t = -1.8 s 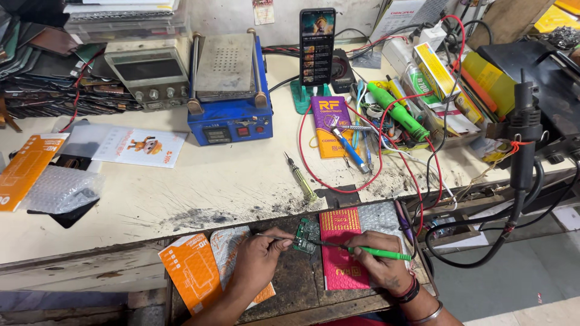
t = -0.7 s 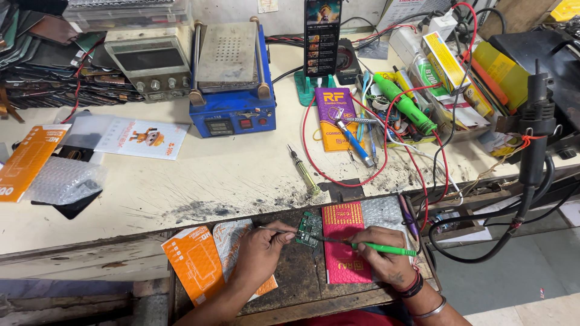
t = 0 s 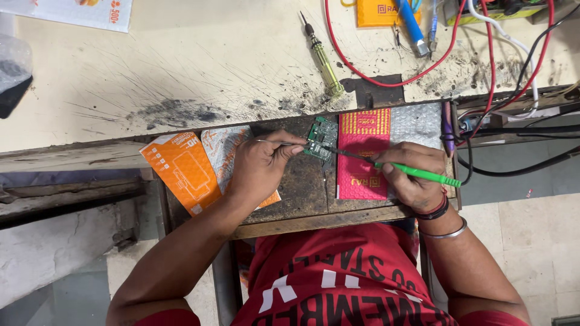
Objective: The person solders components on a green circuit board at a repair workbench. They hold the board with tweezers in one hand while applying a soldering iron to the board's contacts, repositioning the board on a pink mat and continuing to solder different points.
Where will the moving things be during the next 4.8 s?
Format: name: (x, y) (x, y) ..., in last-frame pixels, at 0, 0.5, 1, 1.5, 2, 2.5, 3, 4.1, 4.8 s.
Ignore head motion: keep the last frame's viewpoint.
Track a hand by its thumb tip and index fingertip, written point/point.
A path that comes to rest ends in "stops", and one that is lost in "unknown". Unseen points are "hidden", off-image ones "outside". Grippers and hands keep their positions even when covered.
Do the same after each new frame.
green-handled soldering iron: (395, 167) (396, 168) (395, 169) (395, 169) (393, 169) (388, 157) (391, 155) (392, 154) (395, 162)
thin metal tweezers: (283, 142) (283, 143) (282, 141) (281, 141) (283, 141) (282, 131) (282, 130) (284, 131) (283, 138)
right hand: (388, 165)/(380, 161) (390, 165)/(382, 161) (389, 164)/(381, 161) (387, 165)/(379, 163) (387, 164)/(379, 162) (383, 155)/(376, 150) (384, 155)/(376, 151) (387, 154)/(377, 149) (389, 161)/(380, 157)

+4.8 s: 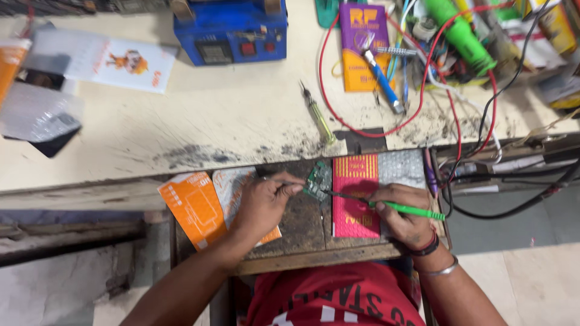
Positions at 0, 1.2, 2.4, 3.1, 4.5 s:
green-handled soldering iron: (386, 205) (386, 213) (398, 206) (385, 208) (383, 207)
small green circuit board: (318, 181) (319, 187) (318, 188) (309, 190) (308, 192)
thin metal tweezers: (285, 182) (286, 186) (293, 192) (289, 187) (287, 187)
right hand: (380, 204)/(373, 200) (379, 211)/(373, 207) (395, 200)/(391, 197) (380, 203)/(374, 200) (377, 202)/(372, 199)

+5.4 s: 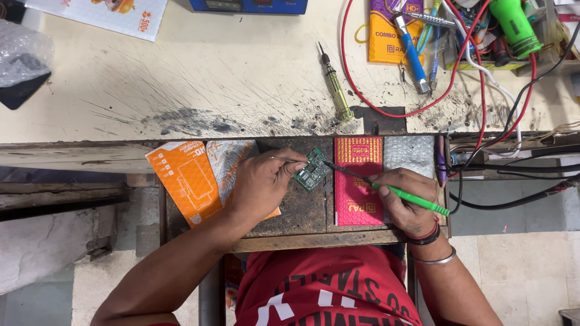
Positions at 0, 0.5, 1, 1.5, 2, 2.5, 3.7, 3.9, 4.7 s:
green-handled soldering iron: (387, 188) (384, 188) (379, 182) (376, 173) (379, 175) (383, 177) (381, 182) (381, 183) (387, 189)
thin metal tweezers: (289, 160) (288, 158) (282, 154) (284, 145) (284, 147) (281, 147) (284, 152) (284, 152) (285, 161)
left hand: (302, 162)/(303, 160) (300, 161)/(301, 158) (296, 159)/(298, 155) (297, 150)/(297, 149) (297, 151)/(297, 151) (297, 152)/(298, 153) (294, 156)/(298, 153) (294, 157)/(299, 153) (296, 164)/(302, 160)
right hand: (381, 186)/(376, 182) (379, 185)/(373, 183) (374, 180)/(369, 177) (374, 171)/(369, 166) (376, 173)/(369, 168) (377, 175)/(370, 170) (378, 179)/(371, 175) (379, 179)/(372, 175) (382, 186)/(376, 182)

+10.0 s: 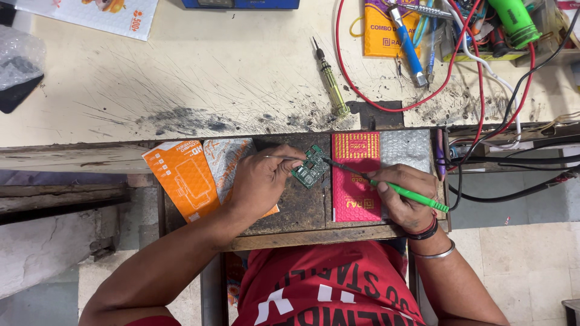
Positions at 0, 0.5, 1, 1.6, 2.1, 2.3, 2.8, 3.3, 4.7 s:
green-handled soldering iron: (386, 185) (385, 184) (385, 184) (384, 184) (385, 185) (383, 185) (385, 185) (385, 181) (358, 151)
small green circuit board: (312, 166) (311, 166) (311, 166) (311, 165) (311, 166) (311, 166) (312, 165) (313, 164) (315, 150)
thin metal tweezers: (285, 158) (285, 157) (284, 157) (284, 156) (284, 156) (283, 156) (284, 155) (285, 156) (295, 127)
left hand: (299, 160)/(301, 157) (299, 161)/(301, 158) (299, 160)/(302, 158) (299, 160)/(301, 158) (299, 160)/(301, 157) (300, 160)/(302, 157) (300, 160)/(302, 157) (300, 159)/(302, 157) (308, 140)/(308, 134)
right hand: (381, 181)/(375, 178) (380, 181)/(375, 177) (380, 180)/(374, 177) (380, 179)/(374, 175) (380, 181)/(375, 176) (380, 181)/(375, 178) (380, 179)/(375, 175) (381, 178)/(375, 175) (374, 132)/(370, 127)

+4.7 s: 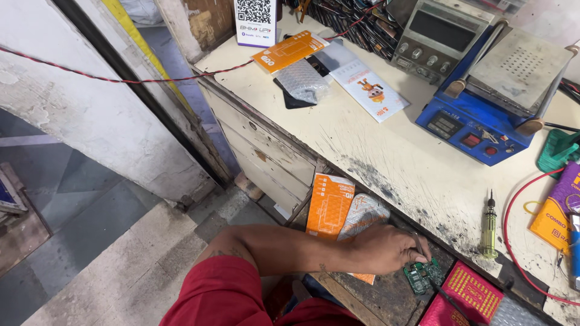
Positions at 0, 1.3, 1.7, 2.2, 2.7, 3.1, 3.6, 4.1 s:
green-handled soldering iron: (460, 312) outside outside outside outside outside stops
thin metal tweezers: (419, 245) (408, 260) stops
left hand: (424, 263)/(425, 259) (417, 272)/(419, 270) stops
right hand: (490, 307)/(488, 300) outside outside outside outside outside stops

